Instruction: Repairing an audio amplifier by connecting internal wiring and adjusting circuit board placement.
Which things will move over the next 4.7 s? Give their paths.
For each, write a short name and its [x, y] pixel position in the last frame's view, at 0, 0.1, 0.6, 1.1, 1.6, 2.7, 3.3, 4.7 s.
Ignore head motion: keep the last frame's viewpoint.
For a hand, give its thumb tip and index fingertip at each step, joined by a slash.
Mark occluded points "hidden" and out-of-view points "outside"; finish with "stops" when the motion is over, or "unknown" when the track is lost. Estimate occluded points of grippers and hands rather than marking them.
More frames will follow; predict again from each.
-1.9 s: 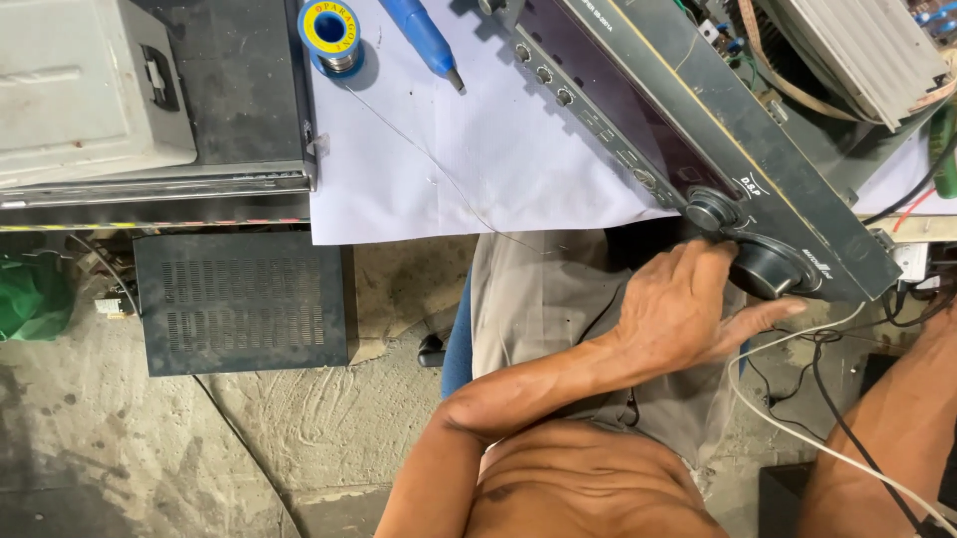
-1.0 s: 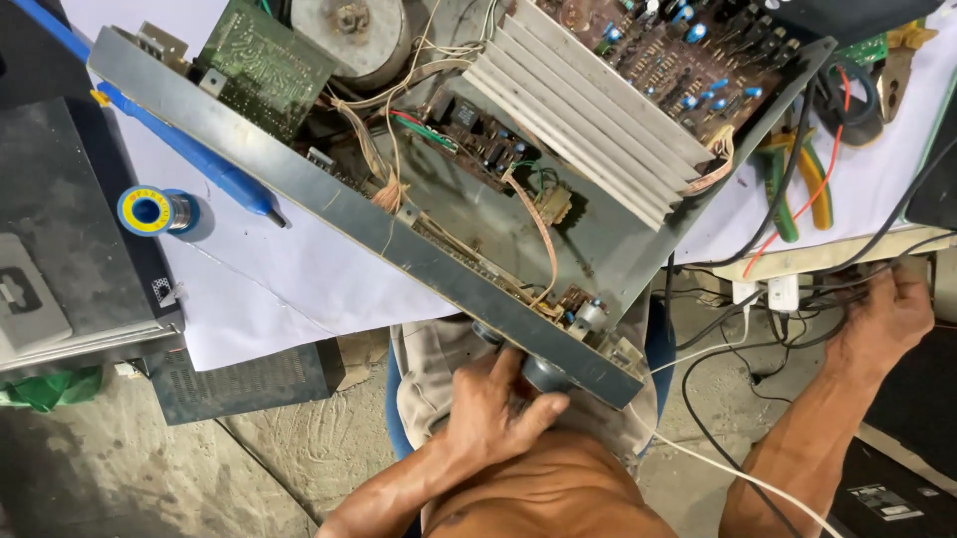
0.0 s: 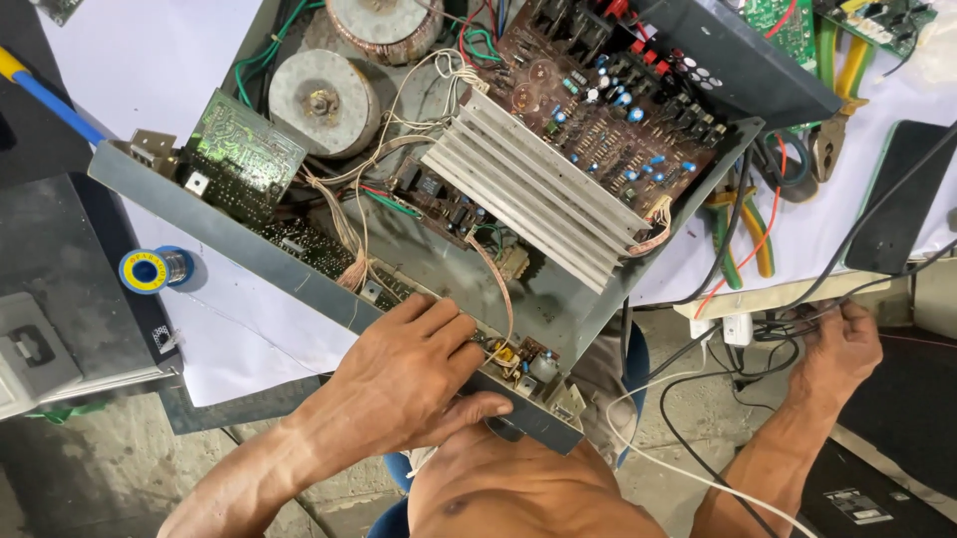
black power cord with plug: [808, 317] [804, 316] [800, 318] [800, 315] [799, 315] [826, 335] [826, 335] [805, 339]
left hand: [516, 410]/[453, 374] [515, 411]/[454, 375] [610, 266]/[612, 181] [612, 224]/[606, 155] [597, 239]/[599, 163] [557, 200]/[590, 173] [555, 214]/[588, 180] [556, 193]/[599, 164]
right hand: [826, 306]/[830, 301] [829, 306]/[833, 299] [827, 298]/[824, 299] [824, 304]/[821, 297] [825, 302]/[822, 298] [725, 251]/[731, 228] [717, 239]/[718, 210] [824, 307]/[818, 303]

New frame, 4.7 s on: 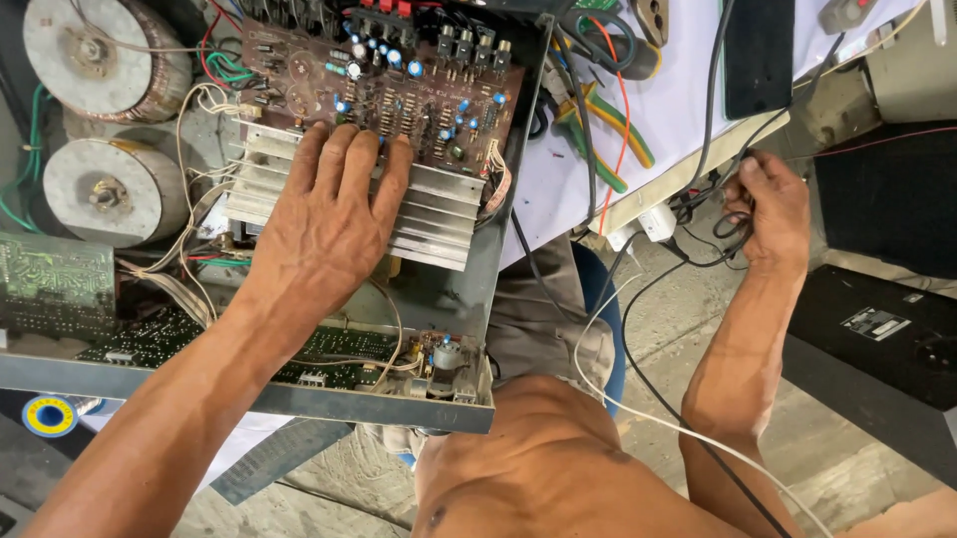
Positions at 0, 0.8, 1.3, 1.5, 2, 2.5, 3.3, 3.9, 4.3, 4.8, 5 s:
brown circuit board with heatsink: [374, 134] [374, 125] [376, 126] [376, 136] [354, 153] [314, 175] [238, 240] [66, 214] [54, 204] [39, 219] [46, 221]
black power cord with plug: [736, 202] [735, 188] [748, 137] [550, 72] [549, 192] [482, 246] outside outside outside outside outside
left hand: [372, 184]/[400, 136] [376, 191]/[403, 134] [396, 200]/[407, 152] [395, 209]/[405, 164] [364, 236]/[376, 187] [286, 279]/[286, 195] [199, 303]/[205, 254] [9, 328]/[39, 205] [7, 333]/[34, 192] outside/[31, 209] outside/[41, 213]
right hand: [740, 163]/[737, 160] [748, 159]/[745, 169] [741, 166]/[747, 130] [545, 74]/[563, 32] [528, 99]/[504, 76] [429, 148]/[406, 103] outside outside outside outside outside

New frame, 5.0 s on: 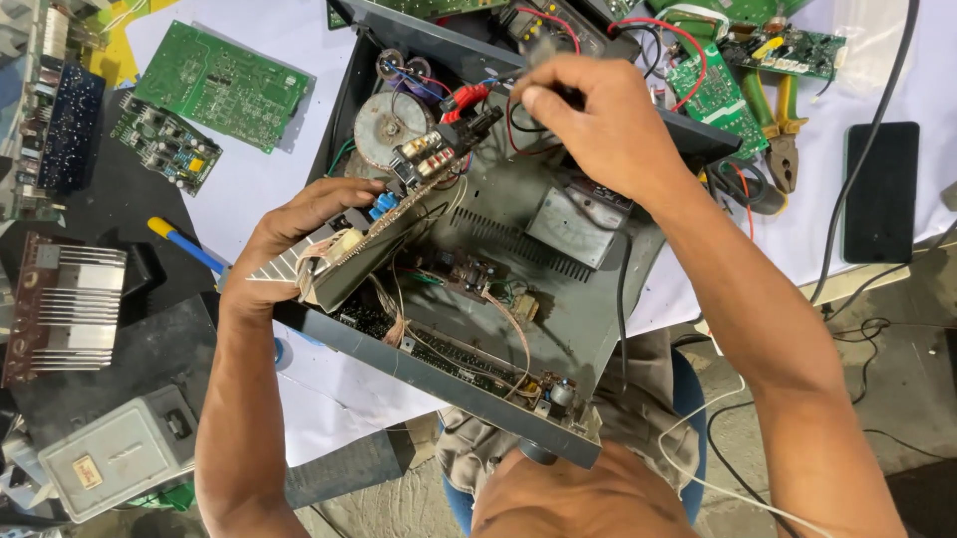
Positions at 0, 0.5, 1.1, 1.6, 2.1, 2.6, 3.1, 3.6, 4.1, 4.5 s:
open amplifier chassis: [481, 239] [481, 239] [467, 254] [454, 271] [444, 266] [425, 251] [428, 259] stops
brown circuit board with heatsink: [377, 206] [499, 240] [489, 247] [472, 276] [458, 266] [437, 246] [448, 274] [443, 279] [446, 277] [426, 280]
black power cord with plug: [538, 67] [606, 88] [704, 135] [699, 212] [689, 220] [675, 219] [687, 206] [722, 126] [741, 178] [741, 178]
left hand: [326, 273]/[369, 202] [410, 283]/[473, 246] [397, 280]/[472, 255] [390, 298]/[464, 290] [389, 281]/[447, 278] [344, 265]/[426, 261] [363, 291]/[438, 293] [363, 292]/[425, 292] [378, 294]/[427, 286] [305, 296]/[373, 235]
right hand: [526, 97]/[516, 104] [585, 136]/[579, 128] [651, 149]/[707, 163] [651, 231]/[698, 260] [646, 237]/[685, 265] [627, 239]/[668, 277] [675, 179]/[672, 214] [685, 146]/[703, 107] [515, 271]/[553, 297] [469, 299]/[476, 255]

